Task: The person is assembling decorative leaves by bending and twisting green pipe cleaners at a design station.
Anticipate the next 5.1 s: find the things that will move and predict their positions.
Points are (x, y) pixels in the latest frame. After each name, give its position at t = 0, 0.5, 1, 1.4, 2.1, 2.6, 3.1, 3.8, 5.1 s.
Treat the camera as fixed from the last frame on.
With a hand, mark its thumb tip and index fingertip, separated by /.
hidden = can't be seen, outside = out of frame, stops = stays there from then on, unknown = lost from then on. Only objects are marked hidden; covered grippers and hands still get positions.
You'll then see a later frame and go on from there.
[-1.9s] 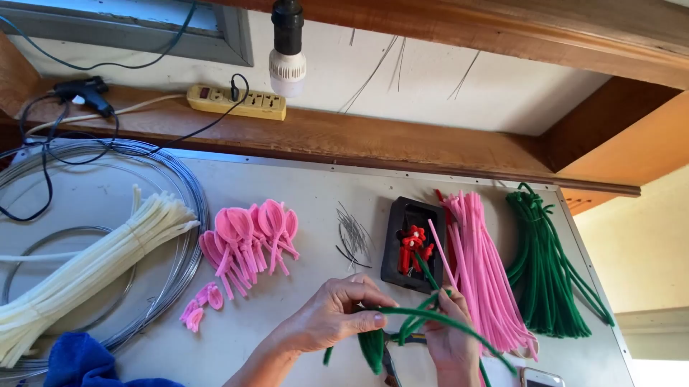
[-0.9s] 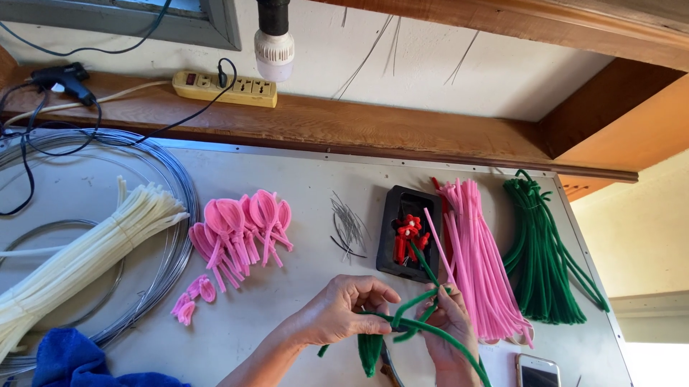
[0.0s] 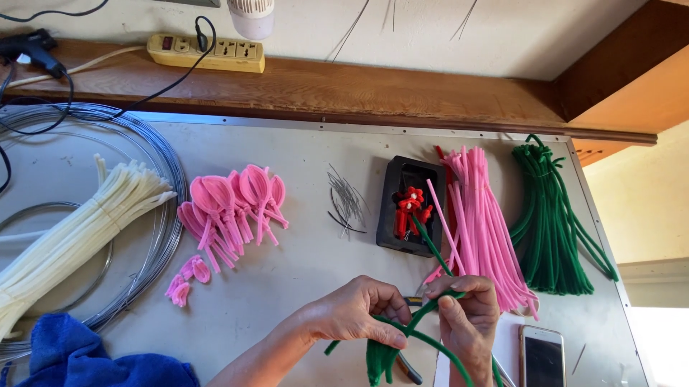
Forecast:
green pipe cleaner leaf: (383, 344) (379, 321) (380, 293) (383, 304) (383, 301) (386, 301) (384, 302) (375, 343) (379, 382)
left hand: (405, 341)/(411, 323) (400, 315)/(396, 291) (391, 276)/(394, 259) (401, 300)/(405, 269) (398, 288)/(399, 262) (400, 290)/(399, 270) (400, 291)/(398, 268) (399, 327)/(389, 299) (395, 377)/(442, 302)
right hand: (445, 298)/(454, 289) (454, 302)/(480, 273) (395, 302)/(396, 301) (395, 308)/(389, 317) (395, 315)/(387, 312) (402, 313)/(398, 325) (398, 319)/(393, 323) (436, 301)/(436, 281) (401, 364)/(395, 355)

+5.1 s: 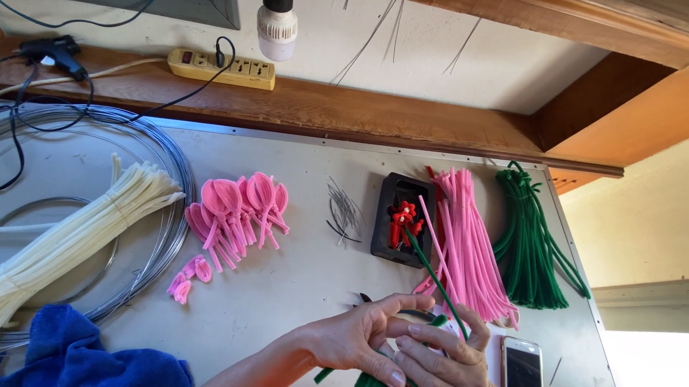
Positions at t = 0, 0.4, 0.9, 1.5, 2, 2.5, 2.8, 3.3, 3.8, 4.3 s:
green pipe cleaner leaf: (377, 378) (373, 368) (383, 356) (388, 330) (372, 306) (366, 334) (365, 352) (373, 337) (366, 348) (360, 353)
left hand: (394, 369)/(436, 307) (382, 386)/(389, 385) (399, 371)/(405, 364) (409, 335)/(412, 324) (387, 291)/(387, 285) (386, 322)/(387, 320) (392, 339)/(391, 337) (387, 334)/(390, 333) (390, 355)/(395, 350) (381, 359)/(394, 354)
right hand: (397, 363)/(392, 354) (409, 361)/(385, 363) (399, 366)/(401, 349) (417, 325)/(413, 319) (452, 321)/(442, 298) (422, 357)/(418, 328) (407, 364)/(393, 348) (386, 351)/(387, 331) (392, 335)/(411, 325) (393, 361)/(379, 332)

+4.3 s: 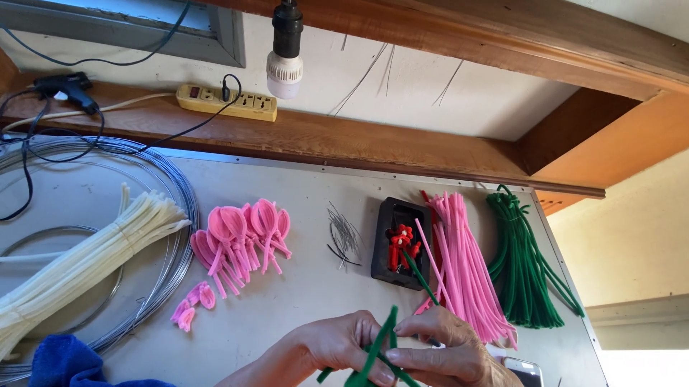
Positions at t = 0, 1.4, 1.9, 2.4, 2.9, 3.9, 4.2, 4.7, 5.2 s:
green pipe cleaner leaf: (368, 369) (371, 335) (382, 334) (378, 324) (378, 344) (380, 338) (381, 336) (378, 344) (375, 354)
left hand: (389, 375)/(401, 369) (384, 346)/(399, 320) (388, 334)/(407, 320) (377, 323)/(395, 312) (397, 339)/(397, 337) (395, 336)/(398, 325) (392, 322)/(391, 324) (397, 336)/(402, 334) (399, 349)/(401, 343)
right hand: (401, 375)/(387, 346) (390, 332)/(391, 302) (392, 323)/(394, 313) (379, 336)/(385, 330) (385, 343)/(396, 324) (380, 339)/(379, 330) (378, 342)/(386, 338) (382, 336)/(383, 334) (399, 335)/(398, 331)

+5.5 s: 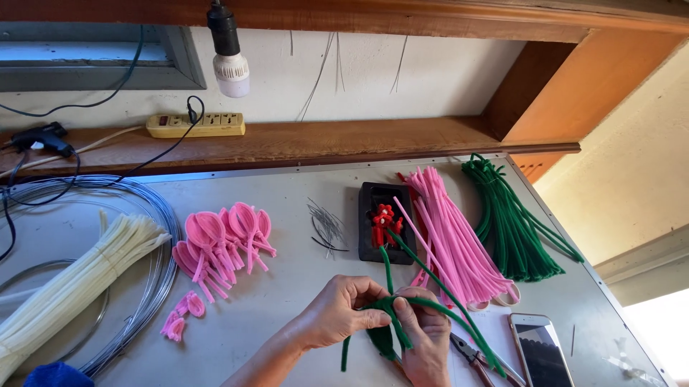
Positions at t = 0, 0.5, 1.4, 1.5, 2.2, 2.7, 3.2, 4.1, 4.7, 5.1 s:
green pipe cleaner leaf: (382, 325) (380, 330) (368, 317) (368, 318) (376, 306) (371, 316) (367, 309) (386, 326) (390, 312) (371, 287)
left hand: (392, 320)/(394, 305) (396, 314)/(388, 309) (385, 303)/(376, 296) (386, 303)/(377, 300) (382, 293)/(382, 289) (383, 300)/(383, 298) (380, 293)/(371, 298) (388, 314)/(393, 304) (398, 303)/(400, 293) (376, 276)/(373, 267)
right hand: (399, 301)/(400, 297) (399, 301)/(400, 300) (379, 313)/(372, 305) (378, 313)/(373, 305) (379, 308)/(375, 300) (383, 306)/(376, 305) (376, 320)/(378, 294) (397, 303)/(393, 305) (426, 296)/(413, 284) (404, 297)/(408, 295)

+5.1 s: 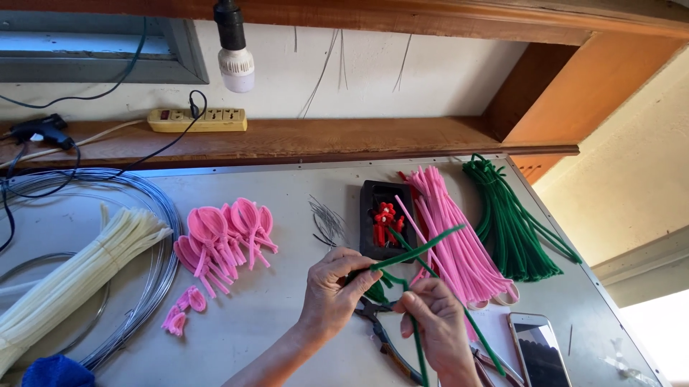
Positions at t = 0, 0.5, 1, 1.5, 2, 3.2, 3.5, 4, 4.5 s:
green pipe cleaner leaf: (374, 285) (364, 292) (367, 299) (364, 308) (361, 304) (360, 305) (360, 306) (366, 306) (360, 316)
left hand: (379, 273)/(376, 265) (373, 271)/(370, 275) (381, 282)/(375, 282) (380, 296)/(379, 289) (375, 284)/(370, 288) (376, 285)/(369, 288) (377, 291)/(373, 285) (382, 289)/(378, 289) (376, 310)/(374, 309)
right hand: (406, 295)/(410, 293) (385, 310)/(381, 296) (380, 312)/(388, 318) (373, 317)/(382, 318) (381, 317)/(371, 319) (369, 319)/(371, 321) (390, 311)/(387, 314) (388, 314)/(388, 308) (383, 324)/(378, 332)

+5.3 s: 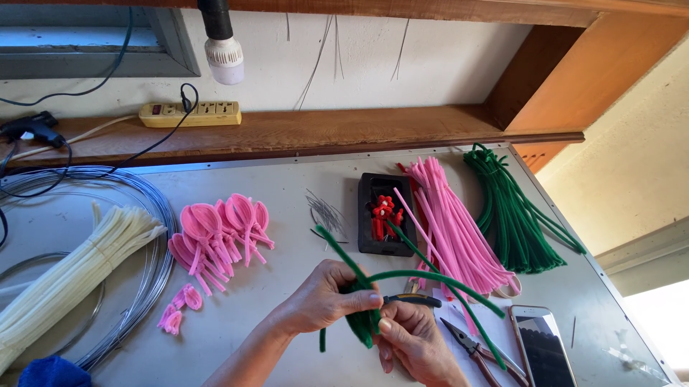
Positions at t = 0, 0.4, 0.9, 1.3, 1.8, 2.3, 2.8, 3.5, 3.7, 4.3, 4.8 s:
green pipe cleaner leaf: (363, 313) (369, 298) (372, 302) (370, 297) (379, 295) (365, 298) (368, 331) (371, 330) (373, 333) (369, 289) (370, 298)
left hand: (382, 298)/(377, 302) (380, 277)/(385, 274) (390, 289)/(391, 289) (382, 274)/(378, 291) (385, 284)/(388, 270) (381, 285)/(381, 292) (381, 336)/(391, 335) (388, 334)/(397, 324) (394, 335)/(400, 327) (380, 270)/(379, 277) (383, 275)/(372, 292)
right hand: (381, 321)/(379, 327) (392, 304)/(385, 300) (393, 302)/(387, 297) (386, 316)/(378, 298) (394, 302)/(390, 297) (412, 294)/(407, 286) (390, 317)/(387, 309) (389, 311)/(398, 311) (389, 310)/(392, 307) (397, 298)/(388, 294) (385, 306)/(384, 308)

